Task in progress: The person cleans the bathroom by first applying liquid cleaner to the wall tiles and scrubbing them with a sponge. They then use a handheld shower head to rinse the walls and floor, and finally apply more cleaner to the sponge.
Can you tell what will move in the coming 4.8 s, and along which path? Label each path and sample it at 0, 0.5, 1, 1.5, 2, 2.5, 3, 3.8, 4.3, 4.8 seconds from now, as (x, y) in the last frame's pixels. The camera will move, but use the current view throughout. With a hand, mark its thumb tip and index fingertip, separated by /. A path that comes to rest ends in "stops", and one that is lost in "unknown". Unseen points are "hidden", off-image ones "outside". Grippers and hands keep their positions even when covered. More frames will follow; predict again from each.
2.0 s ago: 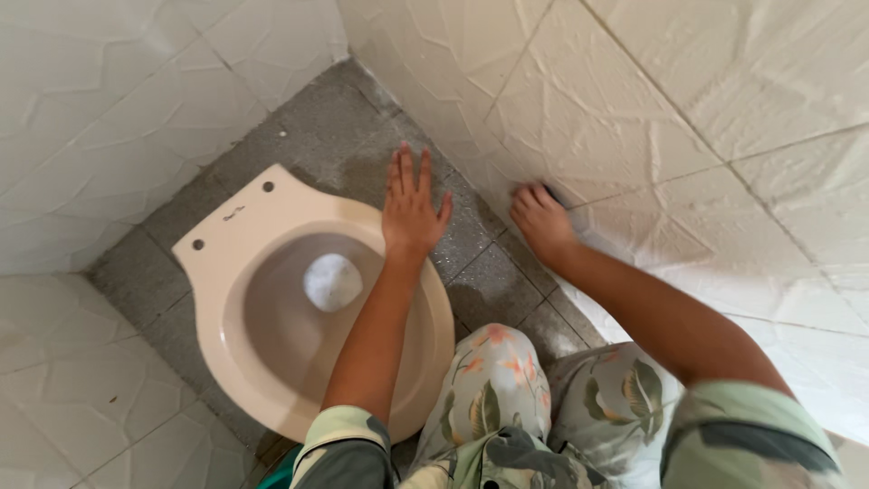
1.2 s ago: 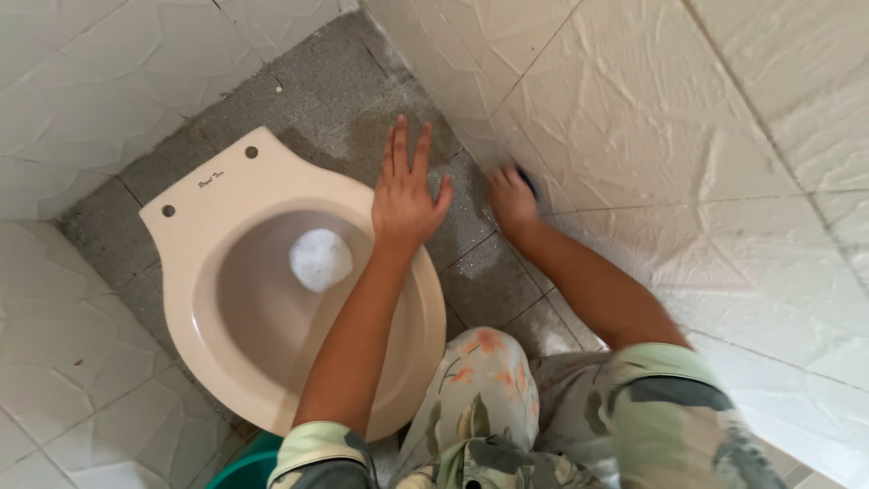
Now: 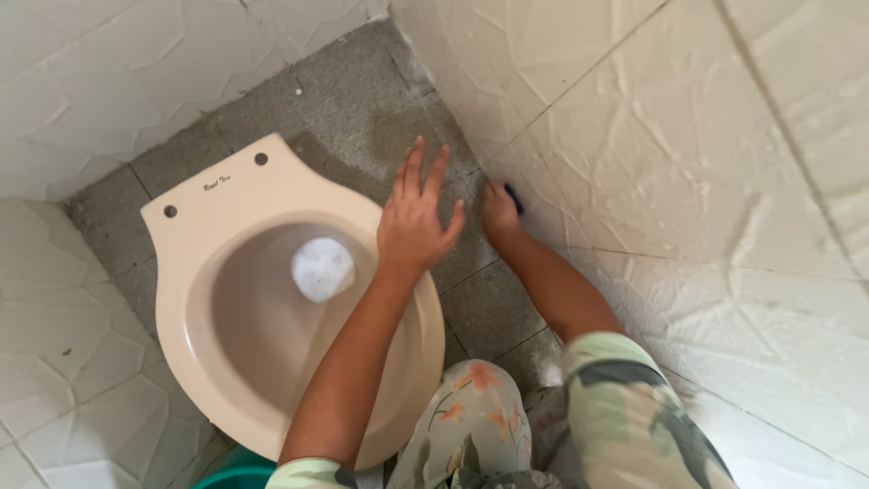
black scrubbing sponge: (509, 200) (517, 160) (624, 26) hidden hidden hidden hidden outside hidden hidden
left hand: (458, 204)/(442, 147) (458, 209)/(443, 157) (470, 221)/(464, 175) unknown
right hand: (496, 226)/(491, 206) (511, 191)/(499, 162) (647, 88)/(627, 26) unknown

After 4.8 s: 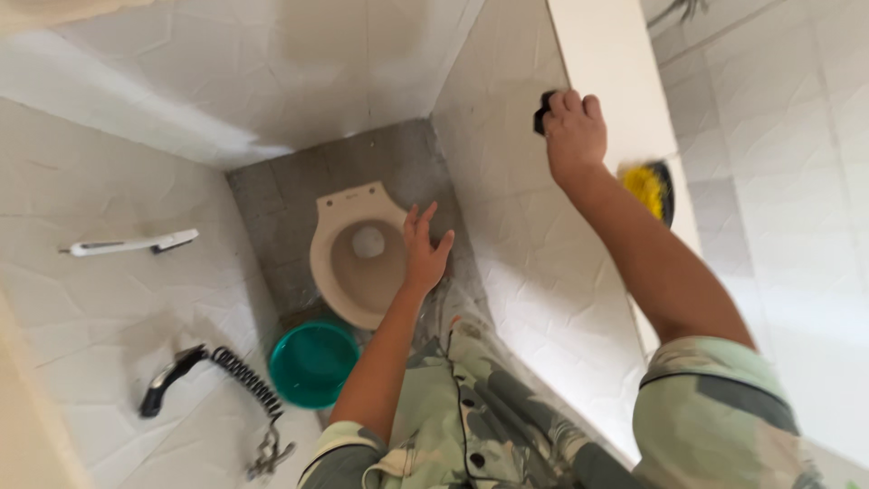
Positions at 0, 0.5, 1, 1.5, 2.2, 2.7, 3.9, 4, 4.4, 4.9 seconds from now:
black scrubbing sponge: (547, 113) (536, 159) (516, 147) (501, 146) (455, 83) (456, 107) (468, 166) (485, 193) (492, 187) (508, 205)
left hand: (448, 236)/(431, 209) (430, 232)/(409, 206) (439, 168)/(418, 146) (428, 166)/(409, 147) (415, 168)/(401, 154) (415, 169)/(402, 155) (406, 186)/(394, 169) (407, 190)/(393, 172) (414, 213)/(400, 191) (456, 234)/(461, 232)
right hand: (561, 144)/(559, 133) (541, 171)/(544, 147) (514, 166)/(506, 143) (493, 161)/(493, 150) (465, 101)/(462, 86) (456, 109)/(457, 92) (467, 173)/(467, 169) (480, 204)/(481, 198) (488, 189)/(491, 179) (507, 231)/(509, 213)

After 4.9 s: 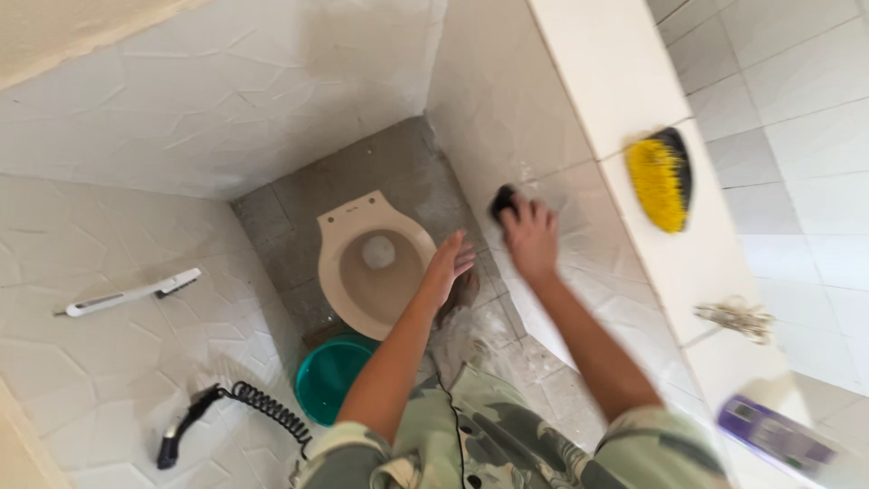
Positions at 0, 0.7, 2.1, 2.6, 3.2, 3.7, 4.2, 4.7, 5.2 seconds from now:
black scrubbing sponge: (505, 205) (525, 217) (444, 126) (448, 118) (476, 176) (474, 179) (458, 156) (445, 143) (416, 102)
left hand: (455, 243)/(463, 239) (523, 225)/(502, 215) (419, 174)/(406, 150) (420, 184)/(404, 155) (439, 215)/(430, 180) (431, 230)/(425, 189) (431, 232)/(425, 191) (428, 219)/(423, 179) (419, 183)/(404, 158)
right hand: (509, 233)/(507, 214) (533, 271)/(538, 246) (438, 141)/(433, 132) (438, 138)/(432, 124) (466, 191)/(458, 177) (466, 197)/(461, 189) (454, 174)/(450, 166) (443, 152)/(443, 144) (417, 116)/(423, 102)

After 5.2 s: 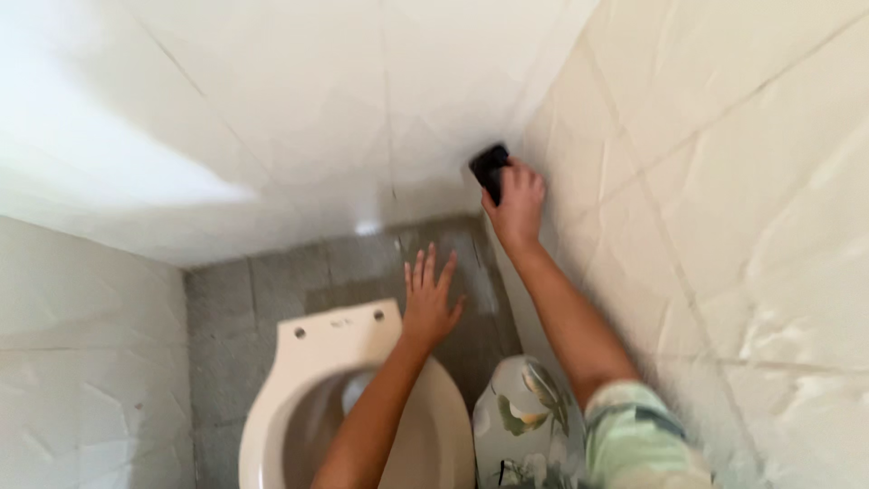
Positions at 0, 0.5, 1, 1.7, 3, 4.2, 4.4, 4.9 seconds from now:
black scrubbing sponge: (492, 170) outside outside outside (407, 94) (499, 129) (560, 33) outside
left hand: (467, 301)/(453, 253) (386, 5)/outside (355, 6)/outside (351, 144)/(310, 87) (414, 262)/(382, 225) (416, 259)/(383, 219) (423, 267)/(394, 224) (502, 53)/outside
right hand: (488, 193)/(504, 172) outside outside (458, 37)/outside (396, 121)/(378, 113) (479, 125)/(502, 109) (527, 50)/(560, 25) outside

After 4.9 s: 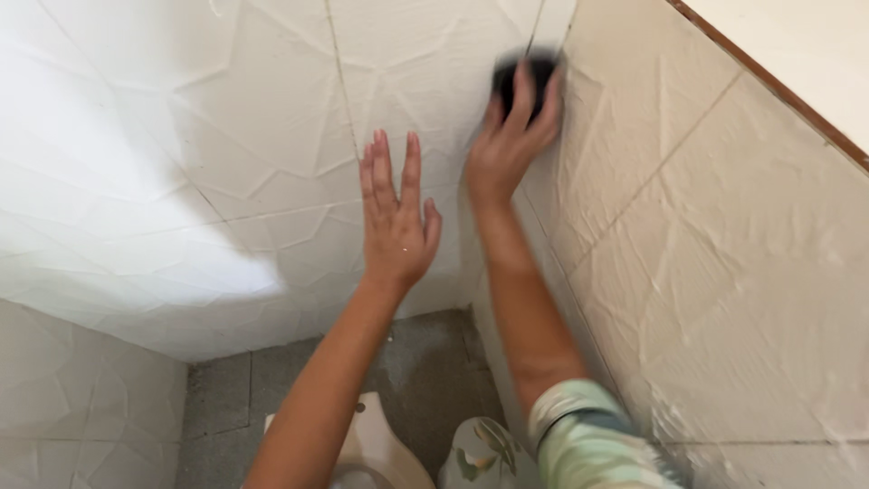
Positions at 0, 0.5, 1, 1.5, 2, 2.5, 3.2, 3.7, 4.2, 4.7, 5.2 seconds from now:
black scrubbing sponge: (524, 84) outside (168, 15) (233, 212) (290, 147) outside outside (24, 233) (157, 211) (189, 151) (31, 110)
left hand: (430, 204)/(414, 144) (294, 171)/(217, 120) (50, 242)/outside (167, 307)/(88, 271) (227, 270)/(156, 226) outside outside outside (101, 357)/outside (184, 320)/(96, 271) (128, 330)/(21, 290)
right hand: (499, 105)/(525, 76) (394, 20)/outside (162, 44)/outside (242, 239)/(203, 232) (291, 175)/(251, 166) outside outside (22, 247)/outside (173, 230)/(115, 227) (194, 174)/(149, 166) (53, 155)/outside

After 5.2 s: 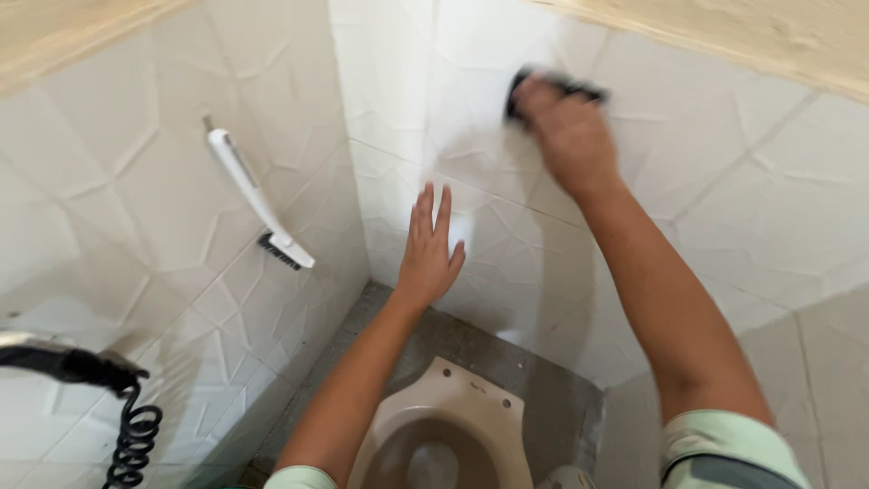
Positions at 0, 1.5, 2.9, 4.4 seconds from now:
black scrubbing sponge: (550, 98) (385, 174) (531, 252) (454, 256)
left hand: (461, 246)/(444, 190) (427, 361)/(402, 327) (433, 360)/(410, 325) (434, 359)/(409, 322)
right hand: (531, 126)/(522, 97) (383, 194)/(368, 176) (524, 269)/(518, 254) (448, 275)/(439, 269)

